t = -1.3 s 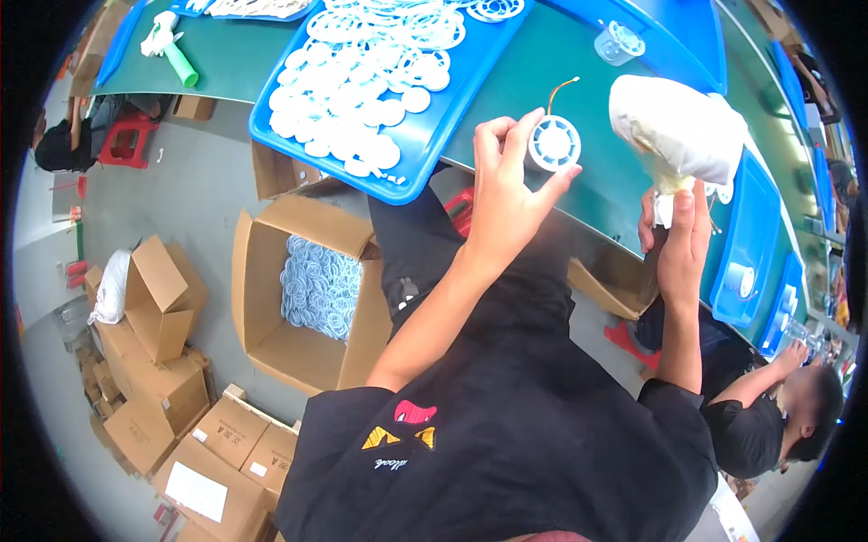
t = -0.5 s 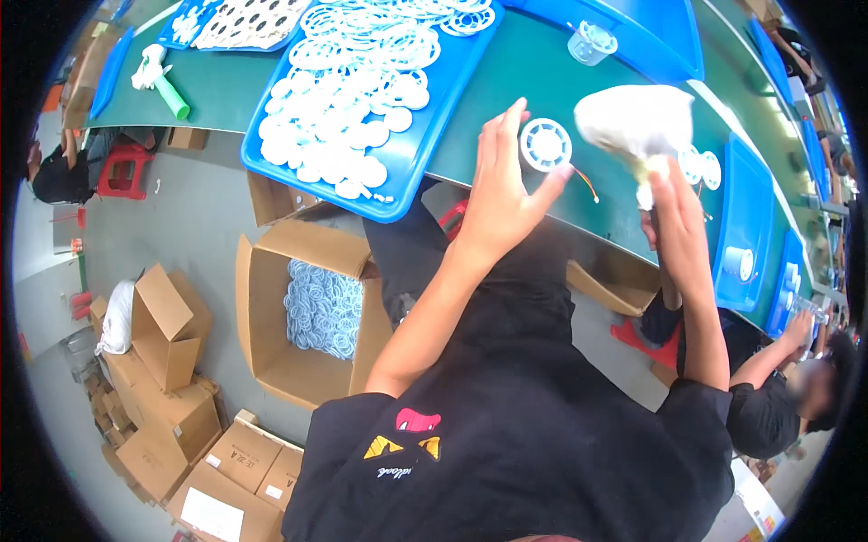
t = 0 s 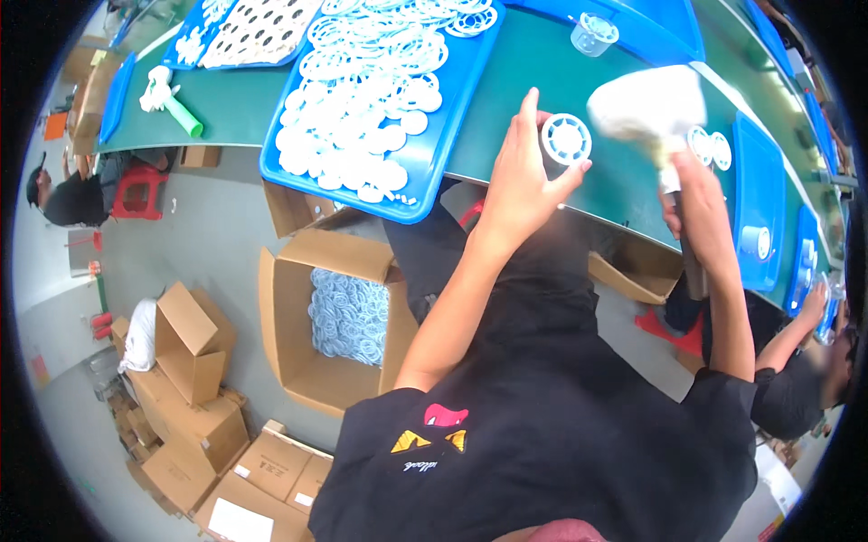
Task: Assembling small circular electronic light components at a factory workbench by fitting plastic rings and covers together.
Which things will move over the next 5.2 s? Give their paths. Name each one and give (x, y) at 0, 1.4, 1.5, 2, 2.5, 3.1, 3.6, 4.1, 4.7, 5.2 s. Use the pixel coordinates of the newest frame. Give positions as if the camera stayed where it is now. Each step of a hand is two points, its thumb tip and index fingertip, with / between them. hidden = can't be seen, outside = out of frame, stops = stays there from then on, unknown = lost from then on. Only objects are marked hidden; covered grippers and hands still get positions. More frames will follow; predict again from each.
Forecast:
pale blue cylindrical light housing: (564, 141) (692, 149) stops
pale blue cylindrical light housing: (593, 34) (584, 38) (596, 73) (539, 138) (538, 143) stops
pale blue spoked ring cover: hidden hidden hidden hidden hidden (430, 108) (430, 108) (523, 46) (563, 103) (538, 143)
small round plastic cap: hidden hidden hidden hidden hidden (494, 95) (525, 117) (548, 136) (537, 142) hidden
left hand: (585, 166)/(533, 94) (600, 57)/(545, 8) (601, 102)/(561, 36) (530, 174)/(516, 119) (538, 166)/(519, 111) (554, 164)/(520, 125) (551, 166)/(522, 122) (557, 165)/(521, 122) (543, 170)/(517, 123) (540, 175)/(524, 128)
right hand: (668, 155)/(648, 159) (643, 172)/(672, 138) (667, 181)/(699, 161) (526, 165)/(538, 108) (537, 165)/(531, 108) (504, 98)/(492, 76) (506, 130)/(500, 106) (535, 36)/(527, 19) (562, 127)/(561, 78) (546, 169)/(532, 117)

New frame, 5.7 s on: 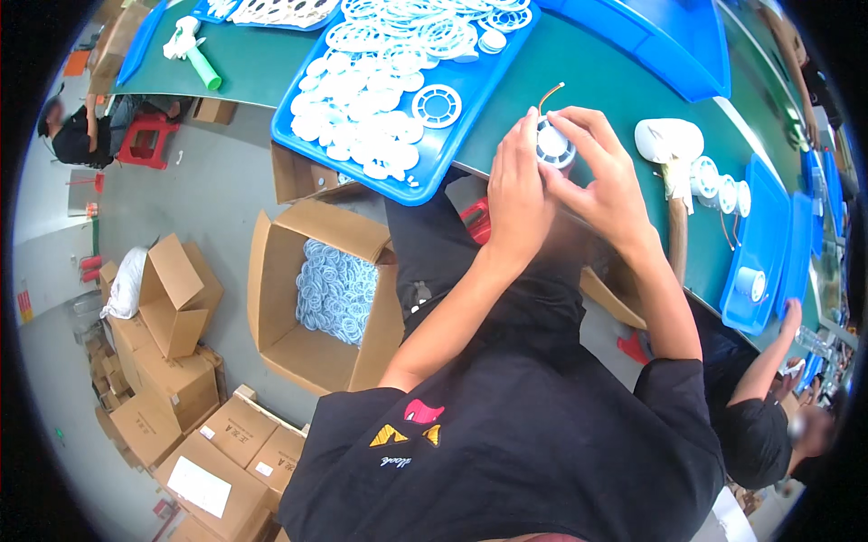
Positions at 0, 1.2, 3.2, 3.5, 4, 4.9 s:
mallet with white wrapped head: (671, 150) (678, 155) (614, 80) (608, 85) stops
pale blue cylindrical light housing: (704, 178) (704, 178) (704, 178) (704, 178) (704, 178) (774, 228)
pale blue cylindrical light housing: (552, 144) (560, 138) (578, 143) (567, 136) (671, 132) (741, 186)
pale blue cylindrical light housing: (726, 192) (726, 192) (726, 192) (733, 190) (726, 185) (773, 269)
pale blue spoked ring cover: (552, 142) (560, 136) (582, 140) (567, 132) (681, 135) hidden
left hand: (558, 162)/(529, 111) (570, 172)/(551, 110) (584, 173)/(556, 96) (583, 162)/(565, 111) (659, 186)/(690, 116) (754, 238)/(769, 201)
right hand: (548, 166)/(553, 117) (675, 201)/(662, 185) (625, 130)/(639, 98) (701, 180)/(725, 158) (705, 191)/(735, 172) (774, 273)/(798, 274)

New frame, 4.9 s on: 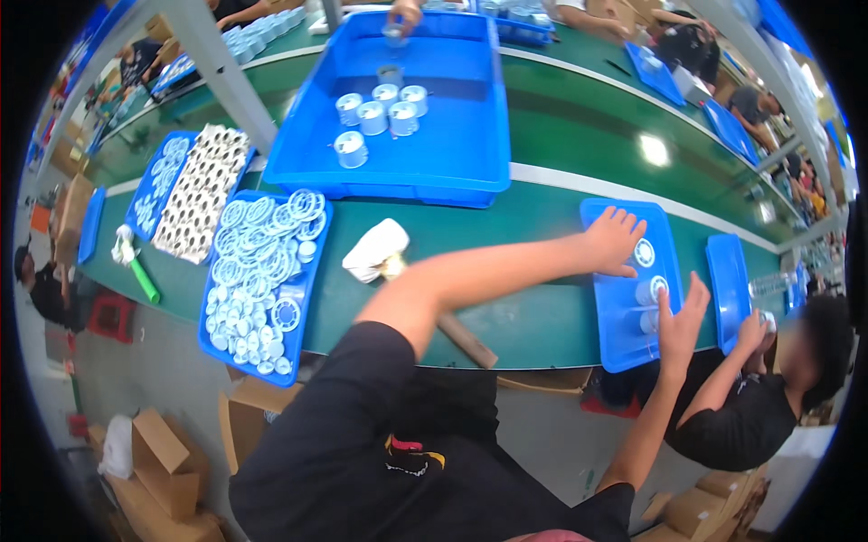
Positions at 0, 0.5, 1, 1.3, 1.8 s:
pale blue cylindrical light housing: (575, 249) (622, 249) stops
pair of pale blue wired housings: (350, 130) (350, 130) (355, 133) (358, 135) (306, 117)
bunch of three pale blue wired housings: (399, 107) (399, 107) (401, 117) (418, 100) (458, 212)
left hand: (631, 273)/(633, 228) (367, 123)/(367, 100) (368, 140)/(381, 120) (367, 139)/(375, 132) (304, 119)/(307, 110)
right hand: (665, 291)/(696, 271) (422, 104)/(408, 92) (418, 117)/(407, 112) (443, 104)/(441, 96) (482, 209)/(464, 195)

